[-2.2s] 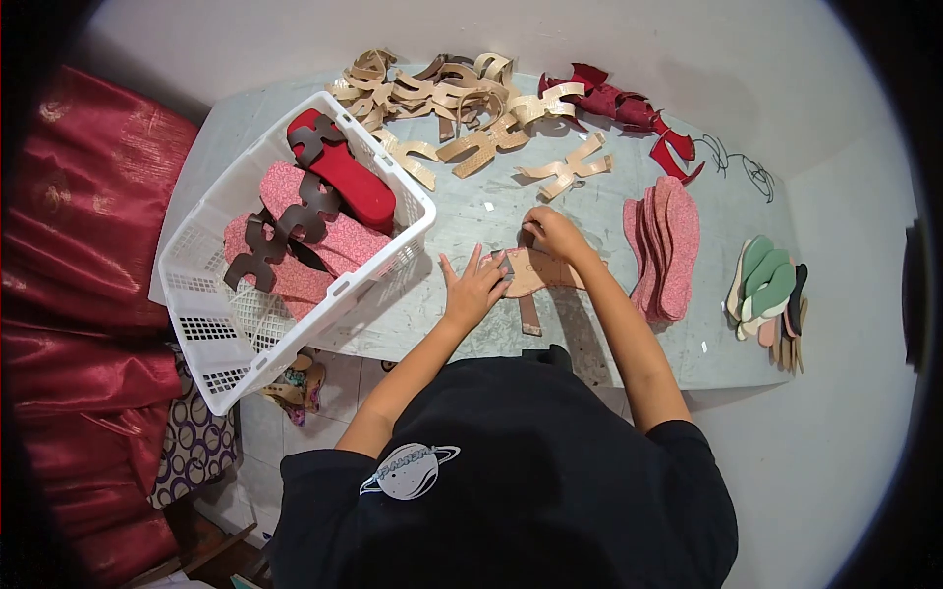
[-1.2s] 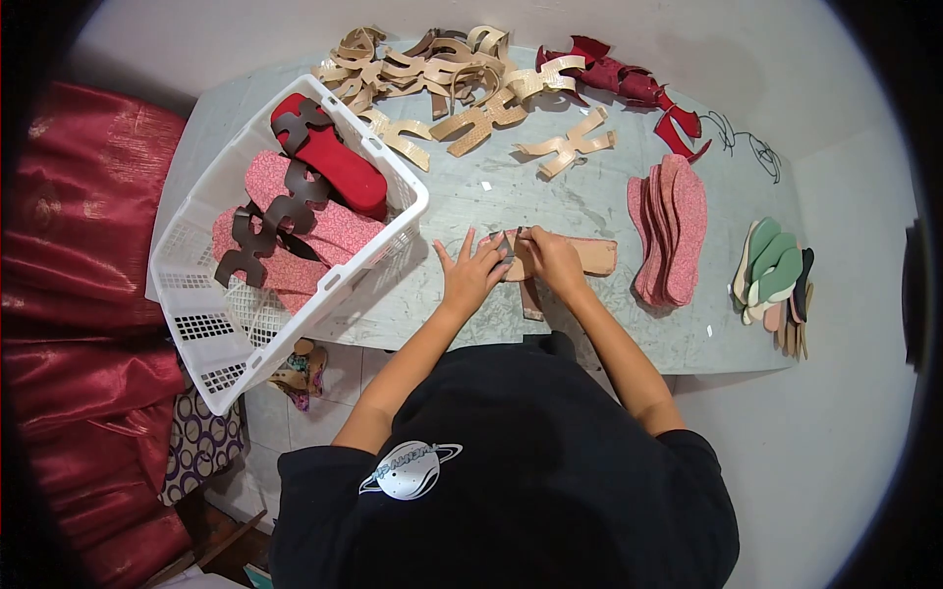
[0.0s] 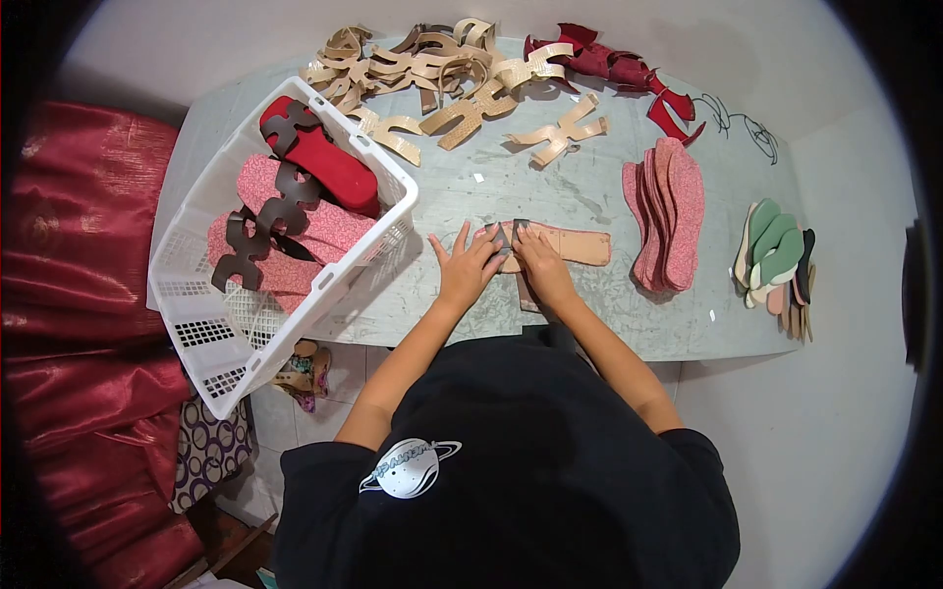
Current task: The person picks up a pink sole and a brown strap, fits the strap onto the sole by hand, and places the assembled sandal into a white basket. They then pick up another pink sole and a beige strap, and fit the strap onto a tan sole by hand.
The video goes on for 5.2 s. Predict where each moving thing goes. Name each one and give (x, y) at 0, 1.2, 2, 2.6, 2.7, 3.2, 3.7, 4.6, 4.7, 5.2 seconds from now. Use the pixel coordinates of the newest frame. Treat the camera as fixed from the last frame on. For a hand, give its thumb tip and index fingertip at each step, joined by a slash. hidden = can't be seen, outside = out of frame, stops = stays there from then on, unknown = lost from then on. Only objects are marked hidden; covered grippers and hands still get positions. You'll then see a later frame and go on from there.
pink sole with tan underside: (557, 246) (558, 244) (550, 244) (548, 244) (548, 243) (545, 242) (545, 241) (575, 246) stops
right hand: (520, 257)/(516, 242) (522, 265)/(520, 241) (537, 272)/(522, 256) (545, 302)/(523, 265) (543, 300)/(521, 266) (539, 296)/(527, 286) (538, 296)/(527, 289) (518, 257)/(513, 225) (518, 257)/(514, 228) (516, 256)/(518, 236)

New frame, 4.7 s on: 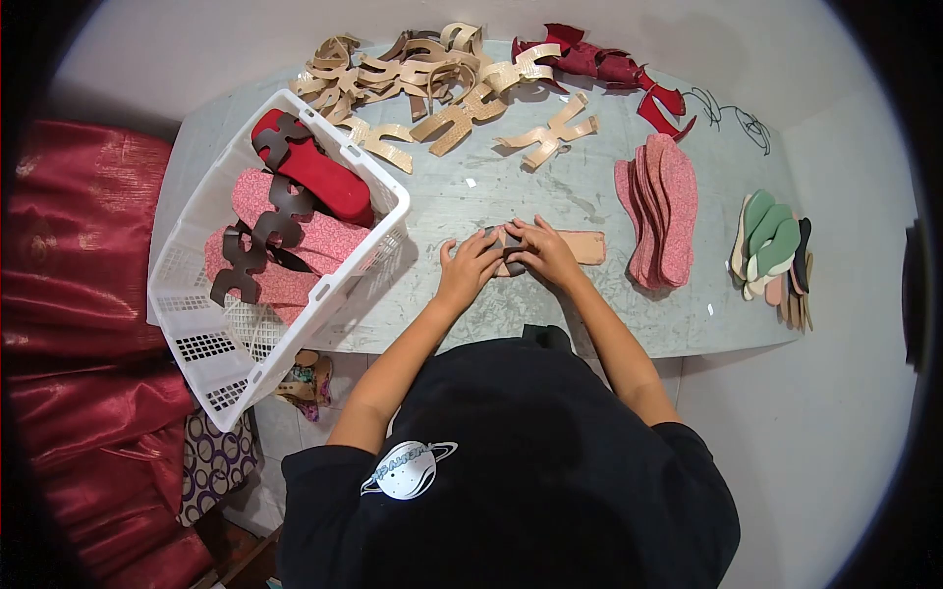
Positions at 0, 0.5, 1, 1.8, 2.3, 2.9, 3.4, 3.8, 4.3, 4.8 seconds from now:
pink sole with tan underside: (572, 246) (570, 246) (571, 246) (571, 247) (572, 246) (568, 246) (553, 241) (550, 233) (539, 229) (513, 228)
dark brown H-shaped strap: (511, 246) (510, 248) (510, 248) (512, 247) (512, 246) (511, 242) (514, 235) (514, 230) (494, 245) (502, 210)
left hand: (499, 265)/(501, 253) (497, 263)/(498, 251) (496, 261)/(497, 240) (497, 266)/(507, 243) (495, 266)/(505, 242) (496, 281)/(506, 244) (498, 275)/(506, 238) (500, 270)/(509, 234) (496, 265)/(505, 228) (497, 241)/(473, 168)
right hand: (513, 261)/(508, 231) (511, 259)/(512, 240) (510, 257)/(526, 252) (510, 252)/(521, 217) (510, 253)/(521, 219) (512, 259)/(516, 236) (516, 278)/(504, 257) (516, 263)/(501, 249) (518, 250)/(501, 237) (519, 215)/(520, 188)

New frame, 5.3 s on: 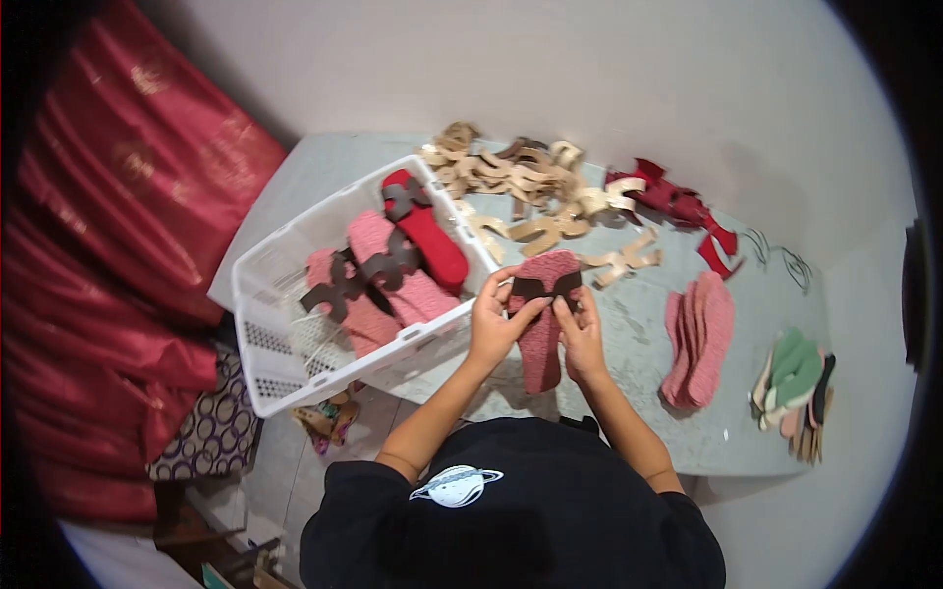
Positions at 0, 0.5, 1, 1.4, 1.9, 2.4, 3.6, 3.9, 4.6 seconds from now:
pink sole with tan underside: (542, 321) (420, 291) (390, 273) (396, 272) (396, 276) (399, 276) stops
dark brown H-shaped strap: (547, 290) (392, 259) (366, 240) (376, 236) (374, 242) stops
left hand: (542, 304)/(521, 268) (397, 263)/(371, 250) (361, 240)/(345, 236) (372, 239)/(351, 244) (371, 243)/(348, 247) (378, 245)/(356, 250) (376, 248)/(339, 227) (384, 247)/(352, 216) (385, 278)/(360, 231)
right hand: (557, 302)/(559, 282) (456, 274)/(451, 249) (450, 254)/(444, 240) (436, 288)/(433, 269) (435, 292)/(438, 276) (436, 292)/(440, 279) (448, 291)/(443, 275) (471, 286)/(463, 272) (466, 296)/(458, 282)

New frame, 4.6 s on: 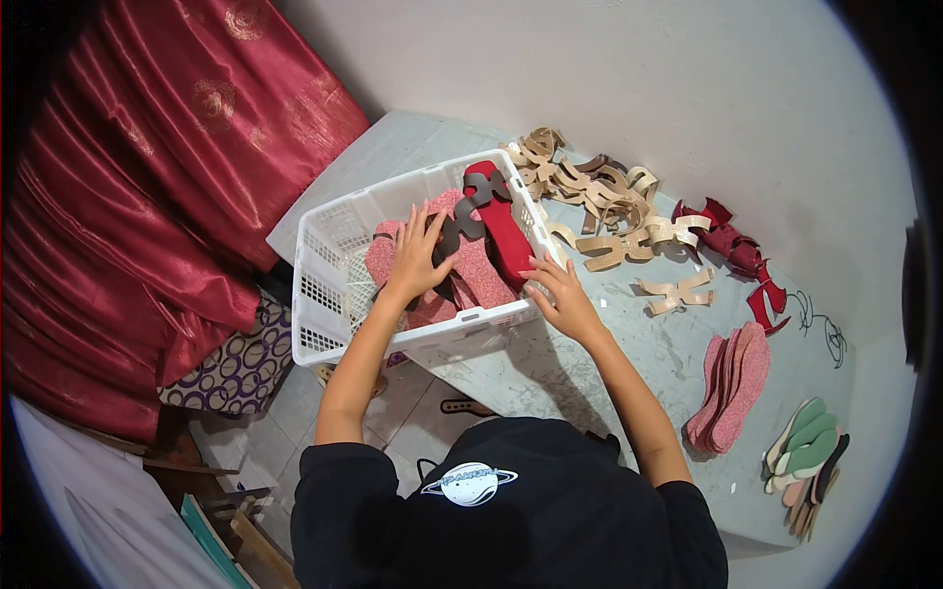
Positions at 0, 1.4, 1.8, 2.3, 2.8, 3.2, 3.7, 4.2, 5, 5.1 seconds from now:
pink patterned sole: (748, 389) (748, 389) (748, 389) (748, 389) (748, 389) (748, 389) (748, 389) (749, 388) (755, 375) (742, 360)
pink sandal with brown strap: (392, 268) (413, 278) (414, 276) (413, 276) (413, 276) (403, 276) stops
left hand: (456, 259)/(441, 208) (394, 267)/(376, 259) (392, 257)/(391, 253) (392, 250)/(385, 245) (393, 252)/(360, 237) (492, 249)/(463, 209) (674, 338)/(681, 294) (690, 416)/(711, 384) (681, 404)/(697, 373) (684, 391)/(693, 361)
right hand: (531, 291)/(526, 276) (504, 297)/(498, 285) (506, 299)/(498, 285) unknown

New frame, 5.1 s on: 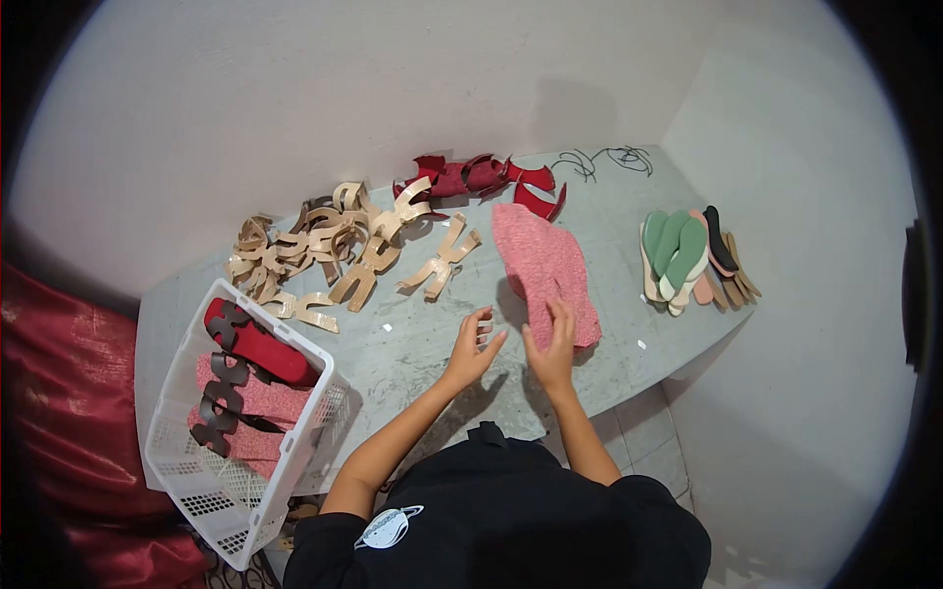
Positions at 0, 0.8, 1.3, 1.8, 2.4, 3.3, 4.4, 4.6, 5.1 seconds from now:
pink patterned sole: (532, 272) (396, 319) (406, 352) (393, 357) (368, 345) (373, 357) stops
dark brown H-shaped strap: hidden hidden hidden hidden hidden (315, 236) (407, 306) (404, 345) (382, 344)
left hand: (505, 340)/(492, 310) (402, 326)/(400, 314) (370, 344)/(340, 324) (364, 374)/(341, 343) (397, 376)/(368, 351) (397, 373)/(365, 353) (405, 362)/(372, 344) (403, 350)/(392, 336) (367, 353)/(356, 347)
right hand: (529, 329)/(552, 300) (431, 357)/(428, 328) (437, 378)/(433, 355) (420, 386)/(418, 361) (349, 299)/(347, 293) (315, 253)/(317, 245) (366, 250)/(378, 285) (350, 305)/(363, 331) (424, 309)/(417, 300)

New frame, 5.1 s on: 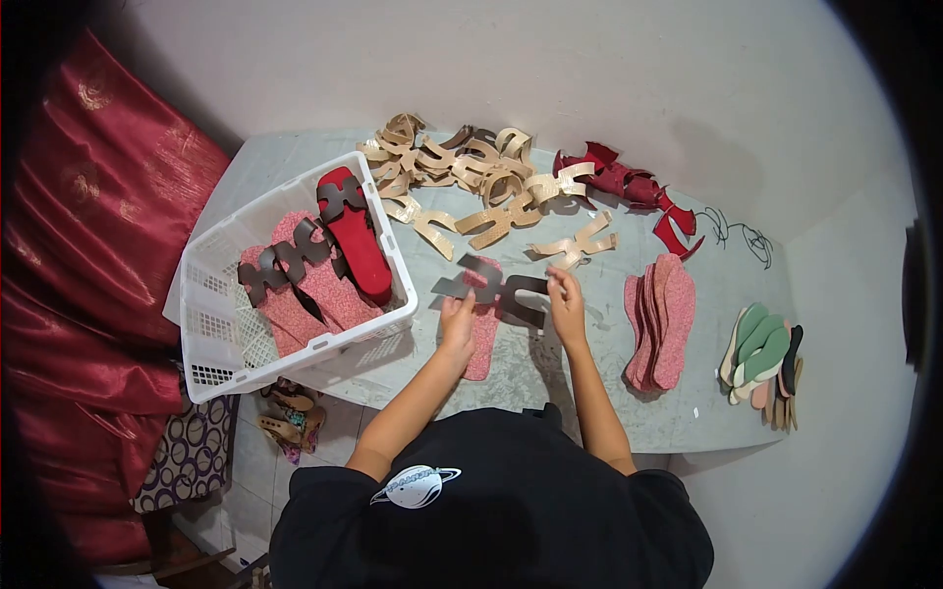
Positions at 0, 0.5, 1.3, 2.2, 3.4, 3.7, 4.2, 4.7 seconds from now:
pink patterned sole: (482, 322) (483, 317) (518, 357) (531, 372) stops
dark brown H-shaped strap: (494, 292) (486, 291) (519, 329) (529, 343) (532, 342) stops
left hand: (473, 293)/(462, 282) (494, 362)/(475, 321) (533, 409)/(514, 364) (533, 385)/(503, 343) (532, 359)/(510, 308) (536, 366)/(532, 304) (538, 361)/(548, 303) (541, 354)/(540, 317)
right hand: (555, 281)/(551, 269) (524, 332)/(530, 311) (565, 361)/(562, 347) (575, 369)/(568, 355) stops

